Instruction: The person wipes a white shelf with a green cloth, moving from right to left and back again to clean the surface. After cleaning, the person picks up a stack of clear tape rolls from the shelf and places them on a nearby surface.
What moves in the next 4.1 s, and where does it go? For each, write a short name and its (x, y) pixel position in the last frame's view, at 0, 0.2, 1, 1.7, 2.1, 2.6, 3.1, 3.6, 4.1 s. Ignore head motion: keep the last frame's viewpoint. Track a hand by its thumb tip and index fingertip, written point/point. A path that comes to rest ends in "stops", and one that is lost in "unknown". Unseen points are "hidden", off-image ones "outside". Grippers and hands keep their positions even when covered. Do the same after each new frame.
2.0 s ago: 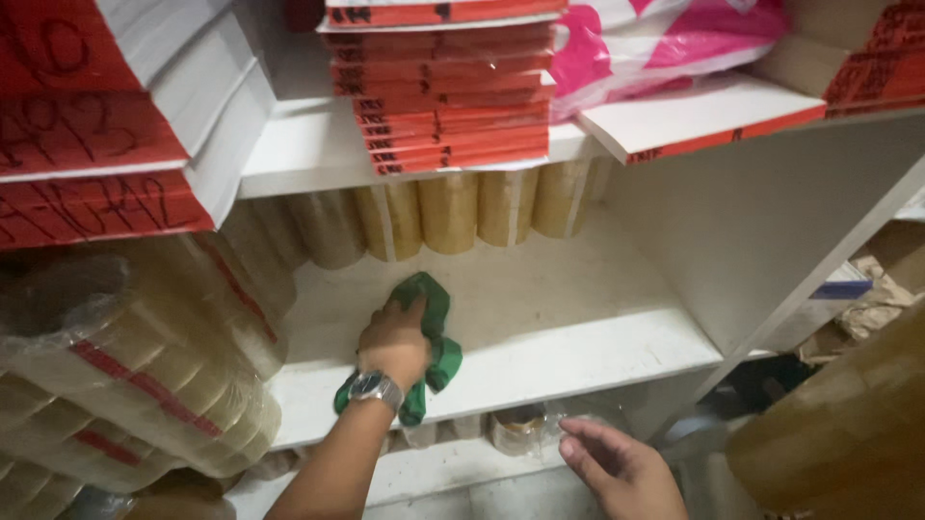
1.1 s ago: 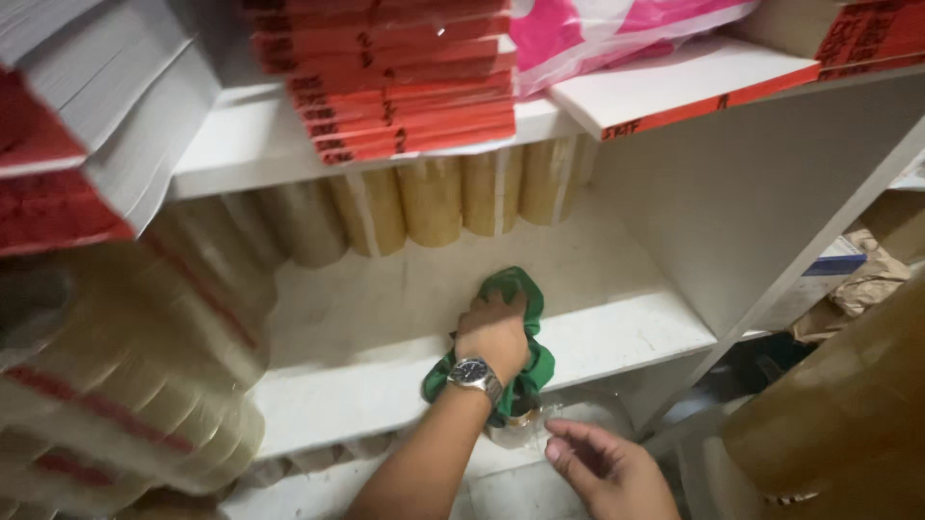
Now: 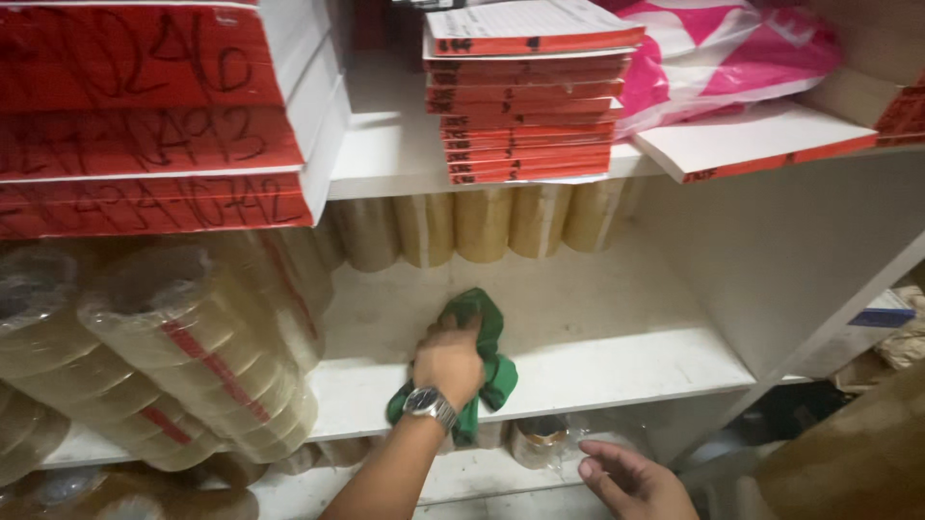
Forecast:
green cloth: (471, 354) (486, 366) (568, 347) (501, 319) (490, 347) (553, 379) (589, 360) (516, 313) (494, 345)
left hand: (471, 357)/(481, 322) (483, 373)/(494, 339) (568, 341)/(574, 321) (500, 320)/(506, 288) (490, 342)/(490, 309) (563, 388)/(559, 360) (602, 359)/(602, 350) (519, 310)/(521, 293) (505, 356)/(492, 309)
right hand: (584, 467)/(581, 452) (582, 465)/(578, 450) (579, 469)/(576, 454) (583, 465)/(581, 451) (582, 464)/(580, 445) (582, 464)/(581, 442) (607, 457)/(604, 430) (603, 458)/(605, 435) (595, 458)/(593, 436)

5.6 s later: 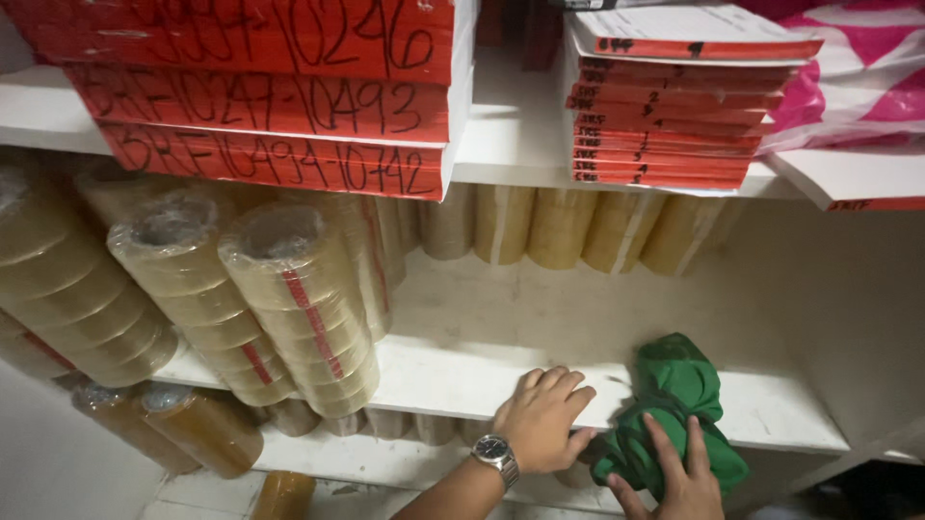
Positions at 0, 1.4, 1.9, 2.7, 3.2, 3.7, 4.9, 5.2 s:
green cloth: (671, 412) (658, 385) (738, 367) (724, 365) (479, 331) (437, 318) (459, 336) (459, 336)
left hand: (593, 436)/(590, 398) (482, 407)/(528, 387) (476, 410)/(526, 390) (503, 430)/(517, 381) (471, 363)/(468, 313) (438, 355)/(453, 319) (524, 215)/(522, 182) (482, 210)/(467, 207)
right hand: (610, 478)/(648, 417) (628, 413)/(642, 376) (714, 392)/(753, 375) (686, 369)/(726, 396) (478, 329)/(484, 303) (473, 350)/(484, 301) (686, 381)/(689, 359) (688, 379)/(691, 359)

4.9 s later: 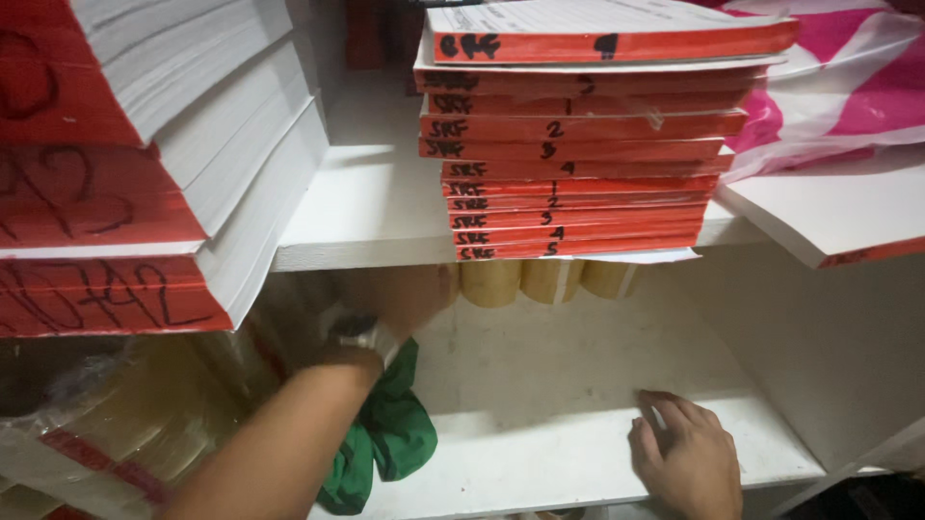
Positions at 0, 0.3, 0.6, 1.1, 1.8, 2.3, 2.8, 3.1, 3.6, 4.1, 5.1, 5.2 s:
stack of clear yellowish tape rolls: (424, 294) (424, 294) (428, 276) (423, 290) (463, 302) (468, 345) (487, 361) (488, 357) (514, 360) (586, 411) (623, 450) (629, 449)
single clear yellowish tape roll: hidden hidden hidden hidden (501, 325) (510, 385) (524, 405) (530, 398) (574, 405) (695, 434) (746, 458) (758, 453)
left hand: (441, 260)/(434, 222) (394, 258)/(377, 256) (439, 186)/(418, 166) (426, 210)/(417, 164) (501, 413)/(523, 344) (480, 462)/(514, 413) (417, 276)/(403, 261) (444, 265)/(415, 252) (438, 283)/(432, 295) (476, 387)/(460, 403) (495, 430)/(513, 450) (489, 431)/(511, 433)
right hand: (643, 427)/(642, 398) (645, 424)/(644, 397) (638, 424)/(635, 399) (635, 426)/(633, 400) (489, 435)/(559, 340) (467, 420)/(521, 363) (463, 421)/(567, 369) (472, 410)/(575, 370) (523, 426)/(610, 371) (694, 426)/(697, 410) (707, 458)/(766, 466) (711, 456)/(778, 458)

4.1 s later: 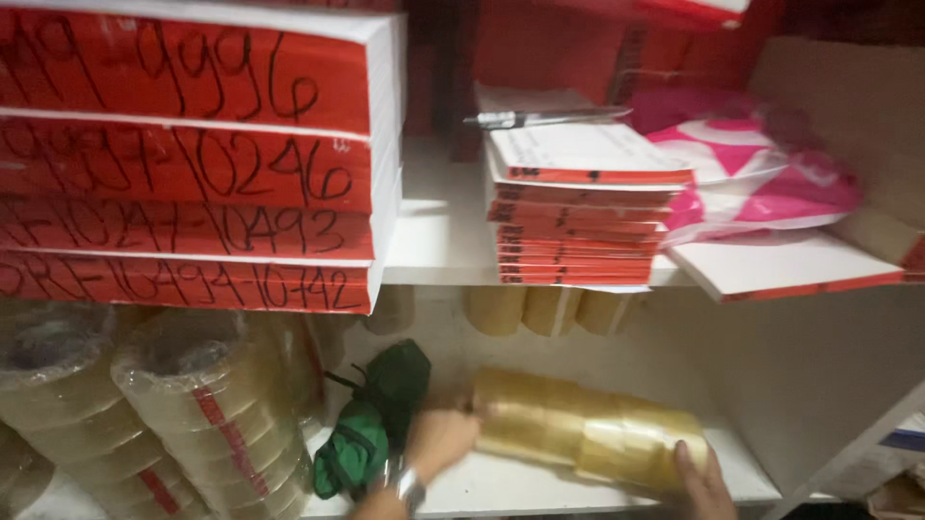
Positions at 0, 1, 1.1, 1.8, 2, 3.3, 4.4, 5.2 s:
stack of clear yellowish tape rolls: (585, 430) (617, 465) (623, 464) (568, 411) (528, 388) (519, 397) (516, 409) (516, 409)
single clear yellowish tape roll: (679, 451) (720, 471) (729, 465) (631, 360) (550, 334) (529, 327) (531, 330) outside
left hand: (493, 400)/(477, 415) (510, 437)/(524, 457) (505, 437)/(522, 441) (467, 440)/(463, 419) (550, 492)/(466, 410) (495, 409)/(451, 346) (510, 377)/(479, 307) outside/(703, 452)
right hand: (678, 444)/(682, 433) (688, 471)/(739, 485) (692, 468)/(748, 476) (582, 443)/(667, 369) (525, 431)/(547, 350) (579, 443)/(618, 396) (568, 373)/(586, 312) outside

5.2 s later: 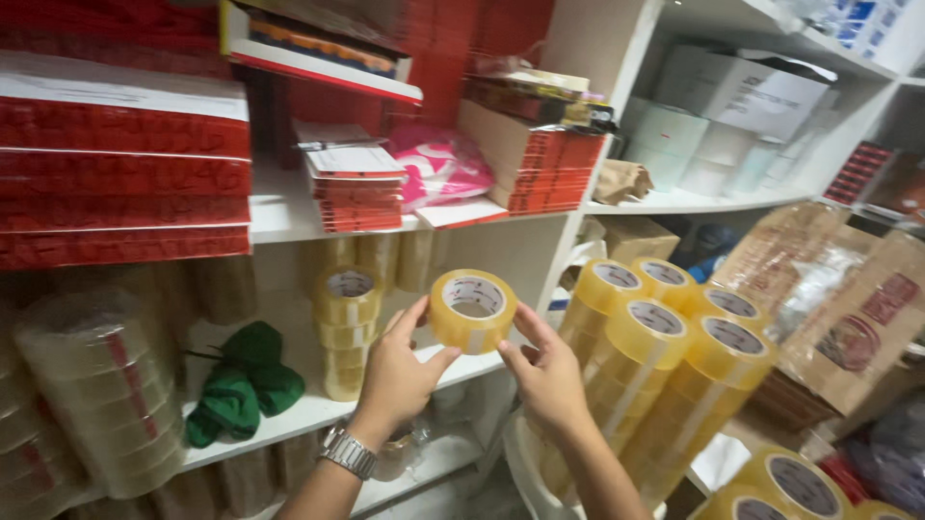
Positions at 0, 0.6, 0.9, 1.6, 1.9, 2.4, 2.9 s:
single clear yellowish tape roll: (471, 311) (634, 359) (728, 403) (859, 466) (852, 475) (836, 475) (837, 481)
left hand: (457, 351)/(430, 294) (611, 400)/(587, 332) (680, 430)/(668, 365) (791, 512)/(795, 433) outside/(788, 440) outside/(776, 438) outside/(776, 440)
right hand: (500, 344)/(512, 304) (666, 408)/(681, 362) (766, 451)/(776, 398) outside/(906, 479) outside/(902, 489) outside/(895, 497) outside/(895, 505)

